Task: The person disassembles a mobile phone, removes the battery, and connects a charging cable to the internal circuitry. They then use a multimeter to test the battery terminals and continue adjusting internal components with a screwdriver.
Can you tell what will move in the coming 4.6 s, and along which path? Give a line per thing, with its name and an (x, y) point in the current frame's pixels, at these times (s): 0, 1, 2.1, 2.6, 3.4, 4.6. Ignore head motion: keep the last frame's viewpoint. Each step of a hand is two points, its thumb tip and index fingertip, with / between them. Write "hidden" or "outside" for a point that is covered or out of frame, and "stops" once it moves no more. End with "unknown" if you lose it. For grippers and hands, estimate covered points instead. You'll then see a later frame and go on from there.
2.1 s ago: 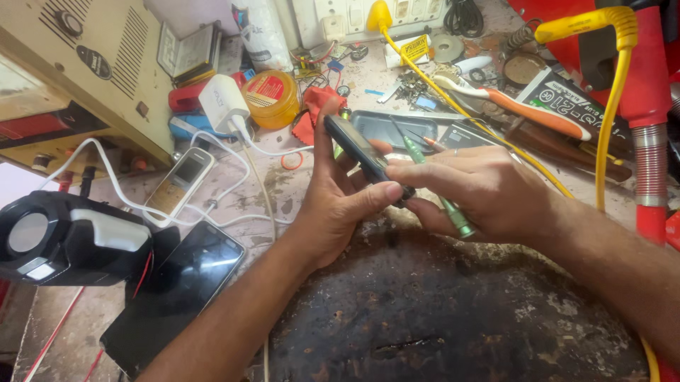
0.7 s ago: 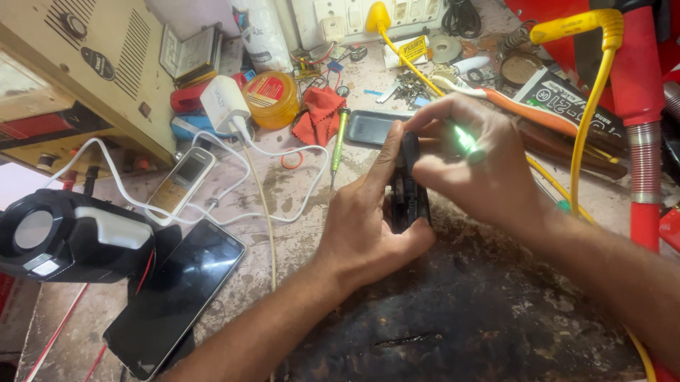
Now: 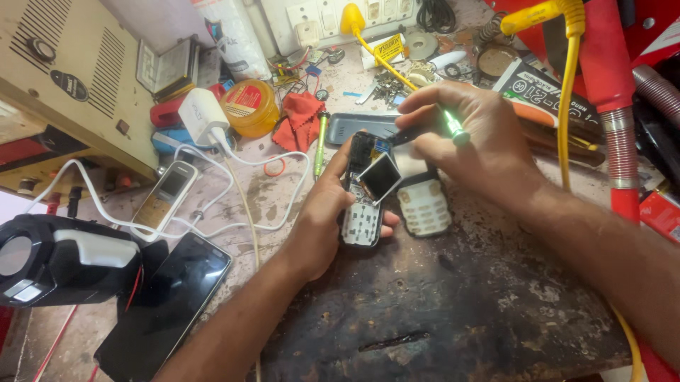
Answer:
black keypad phone body with loose screen: (367, 191) (353, 177) (353, 180) (371, 195) (331, 213) (335, 221)
phone front cover with white keypad: (422, 197) (405, 203) stops
green metal precision screwdriver: (453, 125) (412, 142) (398, 179) (407, 139) (440, 124) (415, 172)
orange and white toothbrush: (523, 108) (523, 108) (523, 108) (523, 108) (523, 108) (466, 105)
left hand: (347, 196)/(364, 133) (333, 187)/(335, 127) (332, 174)/(350, 132) (366, 197)/(378, 140) (290, 156)/(343, 151) (350, 193)/(353, 170)
right hand: (421, 140)/(407, 111) (387, 164)/(399, 147) (389, 210)/(406, 191) (392, 152)/(416, 132) (443, 147)/(477, 146) (502, 130)/(500, 102)

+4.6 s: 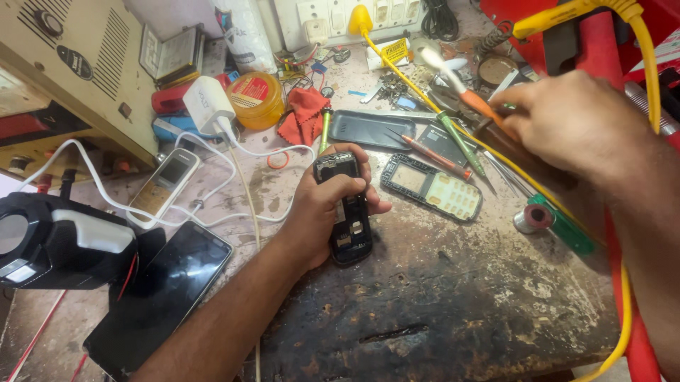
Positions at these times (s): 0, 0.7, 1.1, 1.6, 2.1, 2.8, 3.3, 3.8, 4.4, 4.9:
black keypad phone body with loose screen: (344, 209) (343, 209) (344, 210) (346, 208) (344, 207) (344, 204) (350, 205) (348, 208) (350, 207) (332, 197)
black phone battery: (440, 144) (453, 151) (459, 154) (432, 220) (434, 258) (438, 315) (358, 215) (348, 223) (349, 221) (333, 207)
left hand: (360, 182)/(364, 159) (296, 136)/(360, 159) (294, 137)/(363, 160) (302, 135)/(363, 157) (306, 140)/(365, 160) (293, 137)/(362, 156) (304, 139)/(370, 160) (299, 140)/(367, 156) (302, 141)/(368, 162) (277, 139)/(335, 142)
right hand: (507, 128)/(506, 101) (487, 168)/(428, 127) (479, 179)/(441, 126) (416, 230)/(406, 221) (421, 305)/(407, 295) (398, 239)/(375, 217) (371, 225)/(355, 191) (359, 231)/(337, 196) (354, 221)/(341, 193) (340, 275)/(330, 206)

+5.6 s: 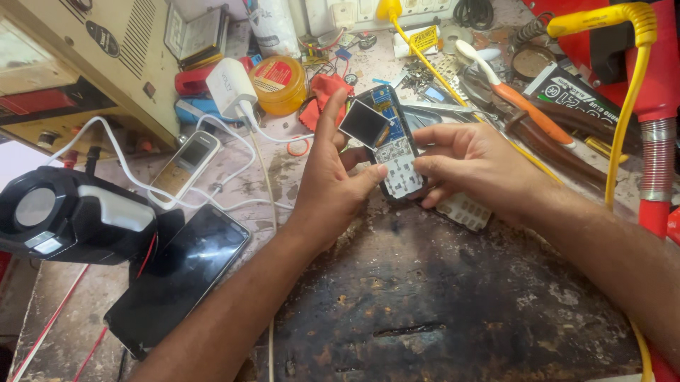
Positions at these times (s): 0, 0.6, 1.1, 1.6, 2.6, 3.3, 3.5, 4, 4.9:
left hand: (381, 172)/(341, 93) (393, 168)/(361, 101) (391, 168)/(355, 95) (393, 171)/(358, 93) (393, 172)/(368, 92) (394, 174)/(373, 94) (394, 174)/(375, 93) (391, 170)/(382, 96) (385, 160)/(388, 148)
right hand: (418, 165)/(403, 150) (423, 163)/(411, 155) (425, 167)/(414, 157) stops

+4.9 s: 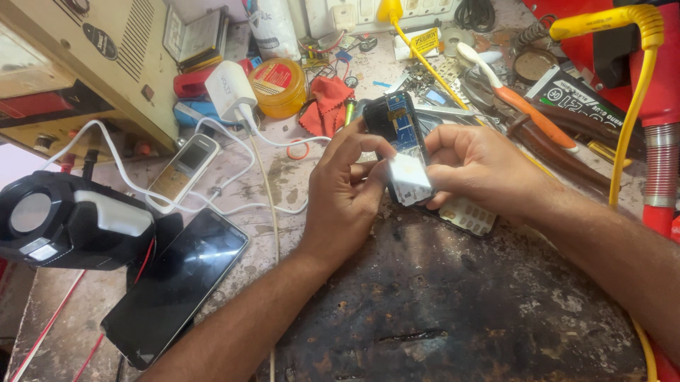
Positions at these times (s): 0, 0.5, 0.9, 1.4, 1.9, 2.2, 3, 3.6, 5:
black keypad phone body with loose screen: (402, 149) (403, 148) (405, 145) (410, 131) (465, 89) (457, 92) (469, 51) (426, 119) (414, 152)
left hand: (385, 166)/(388, 153) (393, 173)/(380, 147) (396, 171)/(389, 149) (400, 129)/(394, 118) (460, 62)/(447, 53) (447, 71)/(437, 62) (445, 24)/(448, 27) (421, 120)/(414, 113) (404, 154)/(394, 146)
right hand: (426, 174)/(415, 165) (426, 176)/(416, 164) (429, 176)/(420, 162) (432, 153)/(421, 149) (485, 97)/(465, 99) (480, 94)/(463, 102) (544, 50)/(474, 90) (445, 129)/(426, 124) (437, 169)/(424, 157)

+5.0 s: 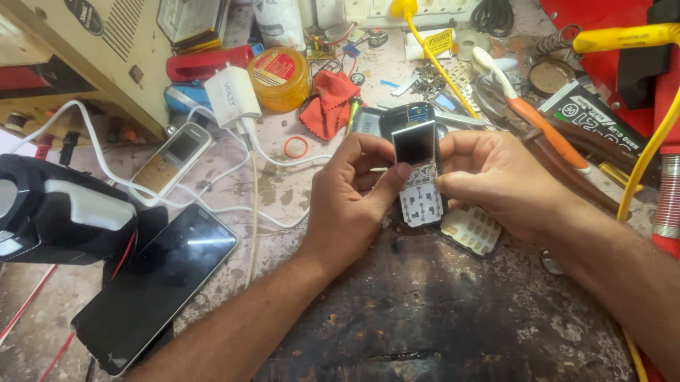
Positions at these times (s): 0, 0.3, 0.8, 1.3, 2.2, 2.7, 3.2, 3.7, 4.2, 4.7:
black keypad phone body with loose screen: (414, 167) (414, 169) (403, 163) (348, 133) (165, 48) (178, 51) (219, 75) (223, 78) (216, 77) (225, 79)
white charger adapter: (233, 97) (233, 97) (233, 97) (233, 97) outside outside hidden hidden hidden hidden
white charging cable: (246, 208) (246, 208) (246, 208) (246, 208) (305, 157) (308, 160) (316, 121) (286, 136) (286, 136) (310, 178)
beige cable: (256, 218) (256, 218) (256, 218) (256, 218) (256, 218) (256, 218) (256, 218) (256, 218) (292, 274) (372, 285)
left hand: (404, 170)/(394, 159) (405, 172)/(394, 162) (404, 171)/(384, 149) (353, 137)/(329, 119) (178, 60)/(112, 44) (197, 70)/(126, 46) (227, 83)/(178, 63) (236, 94)/(180, 67) (229, 93)/(174, 65) (226, 93)/(180, 69)
right hand: (438, 185)/(424, 172) (437, 186)/(424, 172) (435, 164)/(419, 161) (410, 79)/(398, 90) outside outside outside outside/(264, 378) (234, 206)/(229, 192) (377, 137)/(380, 135)

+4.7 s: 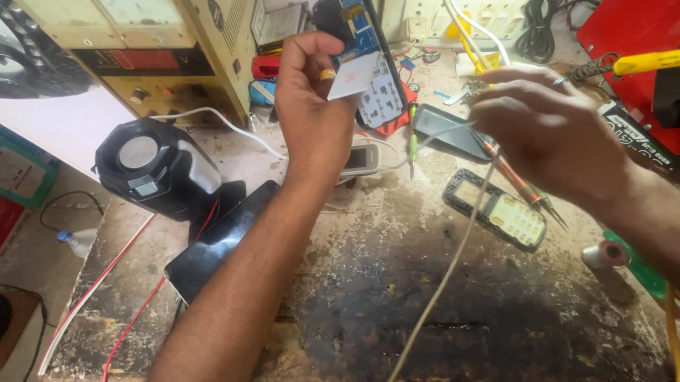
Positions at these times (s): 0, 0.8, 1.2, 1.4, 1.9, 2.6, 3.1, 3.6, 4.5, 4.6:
black keypad phone body with loose screen: (365, 62) (324, 43) (322, 41) (332, 51) (332, 48) (176, 8) (183, 12) (193, 6) (426, 130) (427, 133)
white charging cable: (425, 143) (441, 163) (381, 141) (419, 153) (442, 170) (408, 143) (413, 146) (480, 173) (450, 305) (450, 305)
beige cable: (465, 233) (451, 238) stops
black and silver portable speaker: (158, 170) (158, 170) (174, 163) (178, 154) (216, 142) stops
left hand: (360, 73)/(338, 50) (327, 52)/(296, 28) (323, 49)/(290, 26) (331, 53)/(301, 38) (335, 53)/(304, 38) (151, 10)/outside (161, 7)/outside outside (427, 120)/(410, 112) (429, 120)/(408, 112)
right hand: (473, 121)/(474, 120) (292, 159)/(293, 141) (362, 82)/(350, 77) (418, 50)/(405, 62) (400, 85)/(404, 58) (249, 126)/(252, 127) (248, 129)/(246, 130) (326, 156)/(319, 144) (472, 190)/(455, 170) (472, 189)/(453, 174)

